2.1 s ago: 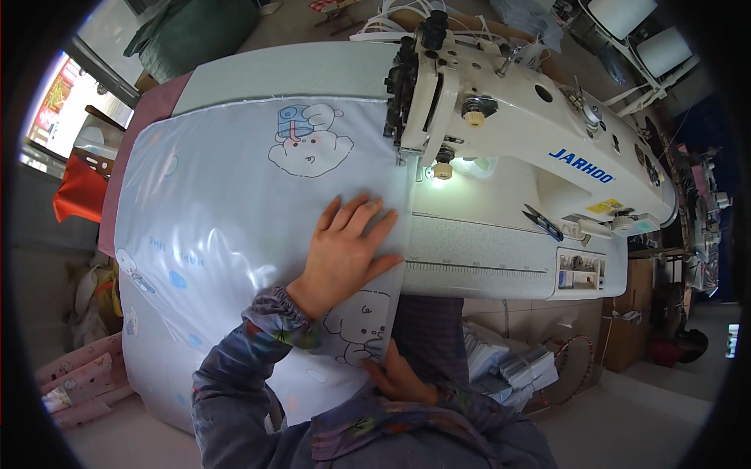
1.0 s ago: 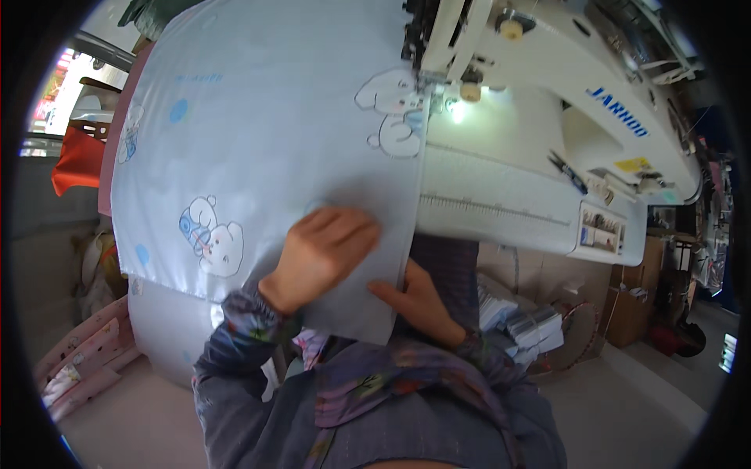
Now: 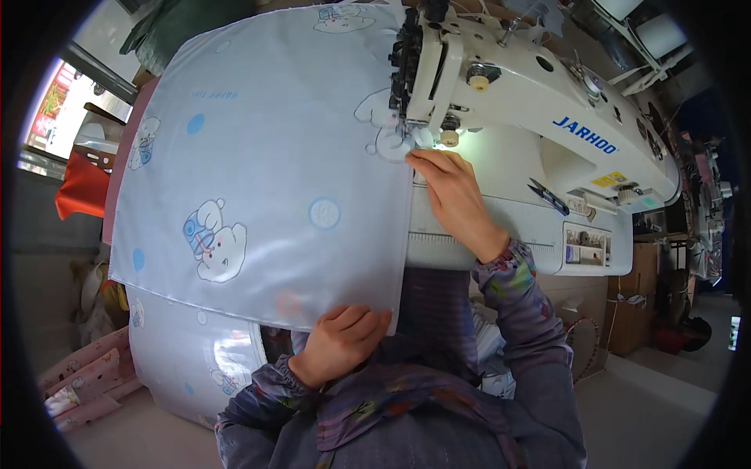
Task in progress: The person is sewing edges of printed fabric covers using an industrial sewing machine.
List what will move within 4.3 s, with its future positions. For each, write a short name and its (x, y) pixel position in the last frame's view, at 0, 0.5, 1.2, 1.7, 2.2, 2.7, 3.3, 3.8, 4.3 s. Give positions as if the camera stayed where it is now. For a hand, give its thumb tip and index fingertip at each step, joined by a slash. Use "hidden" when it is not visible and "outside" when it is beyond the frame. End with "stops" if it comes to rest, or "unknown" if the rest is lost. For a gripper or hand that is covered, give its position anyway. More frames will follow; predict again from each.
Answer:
light blue puppy-print fabric cover: (264, 158) (275, 113) (280, 91) (284, 59) (283, 55) (257, 26) hidden hidden hidden
light blue puppy-print fabric cover: (194, 358) (194, 358) (194, 358) (194, 358) (194, 358) (194, 358) (190, 346) (190, 349) (166, 331)
left hand: (368, 336)/(389, 315) (376, 279)/(392, 257) (380, 244)/(402, 221) (377, 168)/(398, 153) (380, 142)/(391, 131) (363, 216)/(373, 194) (250, 323)/(238, 314) (236, 321)/(245, 321) (119, 310)/(126, 292)
right hand: (432, 179)/(412, 159) (446, 173)/(439, 152) (440, 177)/(415, 155) (444, 184)/(417, 158) (447, 185)/(422, 157) (446, 166)/(429, 149) (447, 165)/(436, 150) unknown

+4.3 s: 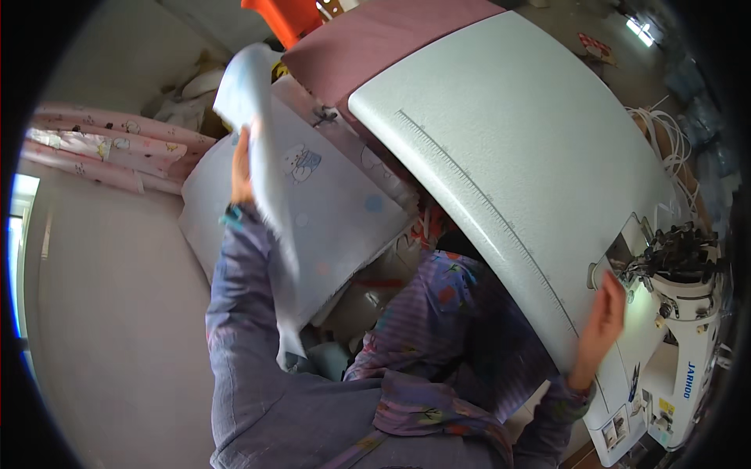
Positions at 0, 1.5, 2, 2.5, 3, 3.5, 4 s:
light blue puppy-print fabric cover: (268, 188) (564, 177) (573, 182) (573, 187) (563, 243) (572, 281) (579, 272)
left hand: (245, 131)/(270, 123) (601, 191)/(605, 162) (617, 189)/(610, 178) (617, 194)/(610, 178) (598, 261)/(609, 247) (601, 291)/(617, 273) (586, 308)/(606, 290)
right hand: (600, 292)/(604, 272) (492, 328)/(499, 313) (491, 326)/(496, 312) (496, 335)/(500, 316) (451, 374)/(474, 343) (448, 399)/(468, 365) (465, 391)/(484, 362)

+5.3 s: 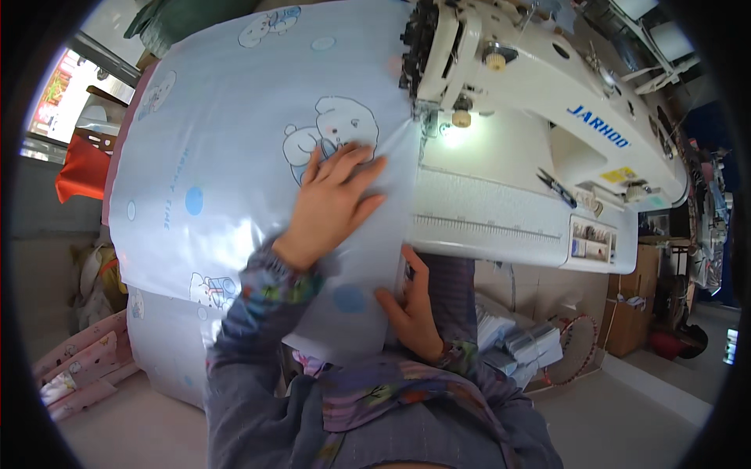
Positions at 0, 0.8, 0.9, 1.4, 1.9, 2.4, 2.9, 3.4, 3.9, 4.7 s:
light blue puppy-print fabric cover: (258, 176) (261, 201) (267, 196) (269, 187) (274, 132) (285, 84) (293, 54) (249, 155) (252, 247) (258, 222)
left hand: (366, 201)/(370, 169) (136, 328)/(138, 309) (137, 307)/(148, 297) (160, 310)/(165, 301) (156, 247)/(156, 241) (163, 176)/(159, 179) (175, 133)/(166, 139) (203, 291)/(205, 282) (358, 304)/(371, 280) (408, 211)/(407, 170)
right hand: (381, 292)/(398, 251) (382, 321)/(380, 307) (384, 321)/(382, 308) (389, 321)/(410, 282) (398, 260)/(407, 215) (414, 201)/(407, 170) (416, 182)/(417, 153) (318, 298)/(308, 277) (347, 329)/(343, 314) (368, 335)/(363, 317)

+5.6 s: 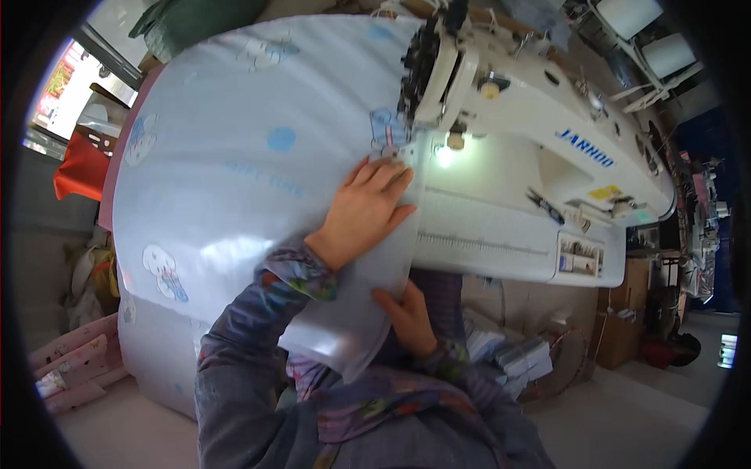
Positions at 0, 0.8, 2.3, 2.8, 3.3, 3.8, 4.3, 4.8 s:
light blue puppy-print fabric cover: (270, 188) (267, 207) (277, 95) (235, 144) (250, 220) (271, 202) (271, 170) (272, 191)
left hand: (405, 212)/(406, 181) (140, 328)/(150, 315) (172, 176)/(162, 193) (216, 285)/(196, 277) (350, 364)/(358, 367) (387, 223)/(394, 177) (398, 206)/(405, 161) (217, 304)/(212, 291)
right hand: (374, 299)/(372, 282) (377, 351)/(391, 305) (380, 214)/(387, 169) (388, 221)/(398, 183) (335, 297)/(329, 288) (363, 336)/(355, 326) (372, 319)/(365, 311) (374, 339)/(385, 297)

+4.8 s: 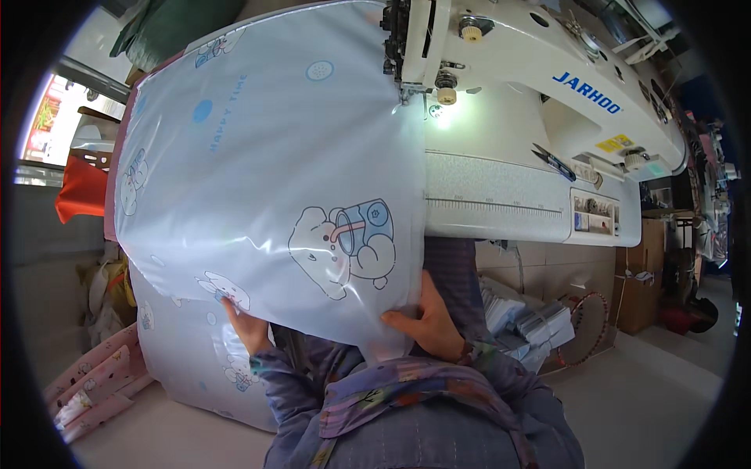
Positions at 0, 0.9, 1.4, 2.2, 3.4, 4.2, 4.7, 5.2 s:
light blue puppy-print fabric cover: (270, 176) (267, 144) (261, 102) (271, 59) (269, 223) (272, 156) (262, 185) (254, 173)
left hand: (229, 297)/(224, 284) (151, 280)/(159, 266) (149, 219)/(156, 223) (163, 144)/(156, 154) (226, 228)/(203, 206) (245, 104)/(225, 89) (371, 356)/(382, 325) (380, 340)/(397, 321)
right hand: (387, 315)/(395, 270) (391, 277)/(399, 226) (406, 223)/(398, 187) (410, 168)/(409, 139) (384, 299)/(380, 287) (384, 297)/(380, 277) (389, 291)/(382, 267) (404, 242)/(411, 197)

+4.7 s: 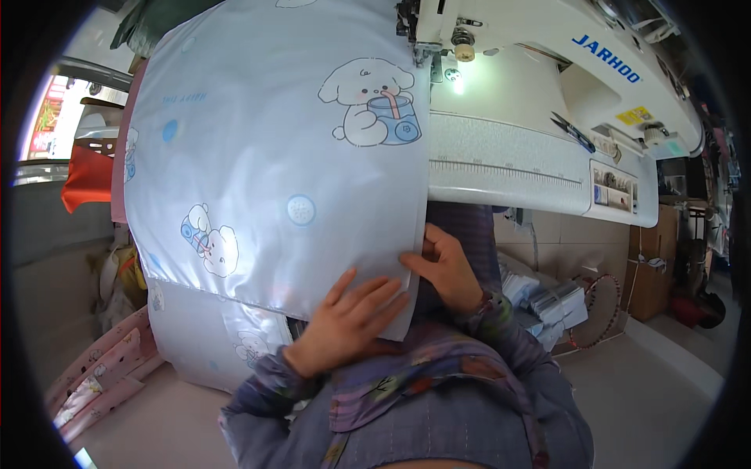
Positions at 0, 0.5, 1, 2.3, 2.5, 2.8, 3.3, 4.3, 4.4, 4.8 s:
light blue puppy-print fabric cover: (270, 147) (262, 133) (264, 69) (271, 7) (267, 12) outside hidden hidden hidden hidden
light blue puppy-print fabric cover: (205, 340) (205, 340) (205, 340) (205, 340) (205, 340) (205, 340) (200, 314) (105, 185) (112, 152) (167, 108)
left hand: (385, 329)/(397, 295) (394, 312)/(412, 292) (400, 237)/(420, 211) (392, 77)/(398, 65) (380, 69)/(380, 51) (372, 192)/(369, 167) (269, 272)/(258, 265) (222, 29)/(238, 30) (291, 26)/(287, 34) (337, 38)/(328, 29)
right hand: (404, 259)/(397, 235) (420, 207)/(427, 161) (456, 113)/(437, 93) (460, 118)/(432, 88) (465, 118)/(437, 86) (468, 104)/(444, 81) (466, 98)/(449, 81) (301, 148)/(295, 88) (335, 187)/(330, 126) (372, 254)/(386, 208)

